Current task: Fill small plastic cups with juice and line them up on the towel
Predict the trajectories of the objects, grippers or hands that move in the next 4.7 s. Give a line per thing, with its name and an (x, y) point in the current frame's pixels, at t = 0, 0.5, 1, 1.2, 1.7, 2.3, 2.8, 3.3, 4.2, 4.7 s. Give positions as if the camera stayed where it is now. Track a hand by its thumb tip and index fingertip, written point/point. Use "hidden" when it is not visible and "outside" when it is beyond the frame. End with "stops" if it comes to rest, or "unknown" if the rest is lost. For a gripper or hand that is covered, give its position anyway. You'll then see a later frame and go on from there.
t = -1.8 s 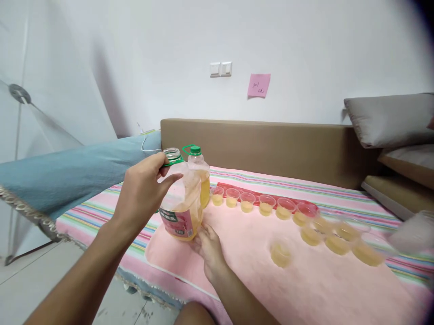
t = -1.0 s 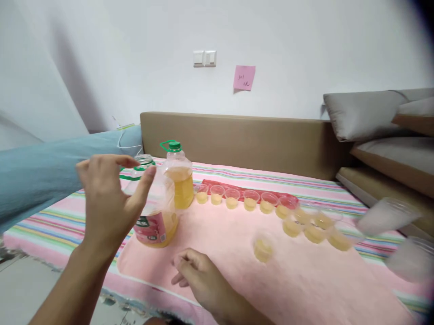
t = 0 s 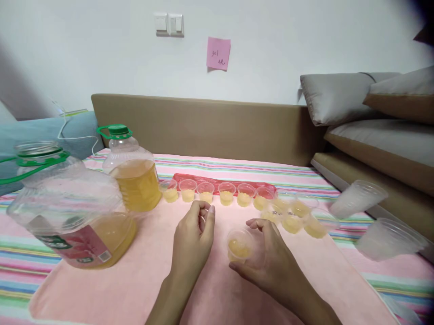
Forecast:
small clear plastic cup: (240, 246) (241, 246) (242, 230) (243, 221) (247, 216) (247, 215) (249, 215) (248, 215) (247, 216) (251, 212)
left hand: (213, 208)/(211, 215) (212, 209)/(211, 215) (210, 207)/(210, 214) (210, 208)/(209, 214) (212, 210)/(213, 216) (213, 210)/(215, 217) (215, 212)/(215, 218) (215, 211)/(215, 218) (216, 212)/(216, 219) (273, 263)/(265, 281)
right hand: (238, 256)/(251, 227) (240, 253)/(248, 232) (244, 228)/(252, 211) (243, 218)/(256, 199) (244, 212)/(259, 196) (246, 210)/(262, 195) (248, 210)/(262, 195) (247, 210)/(262, 196) (244, 211)/(262, 193) (386, 221)/(362, 234)

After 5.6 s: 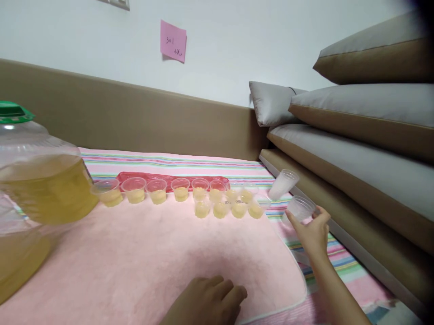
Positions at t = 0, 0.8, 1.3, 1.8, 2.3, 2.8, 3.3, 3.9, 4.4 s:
stack of empty plastic cups: (299, 212) (299, 212) (276, 217) (214, 248) (212, 248) (224, 240) (289, 211) (302, 214) (298, 213)
small clear plastic cup: hidden hidden hidden hidden hidden (186, 223) (164, 246) (178, 251) (178, 252)
left hand: (229, 306)/(236, 307) (230, 306)/(237, 304) (226, 282)/(232, 264) (214, 271)/(198, 233) (205, 269)/(199, 238) (170, 238)/(152, 215) (160, 262)/(160, 228) (175, 266)/(178, 231) (180, 265)/(181, 228)
right hand: (286, 210)/(315, 206) (289, 210)/(320, 206) (263, 229)/(295, 208) (216, 265)/(229, 232) (222, 258)/(226, 235) (227, 247)/(236, 225) (277, 218)/(310, 206) (294, 211)/(321, 214) (289, 211)/(317, 212)

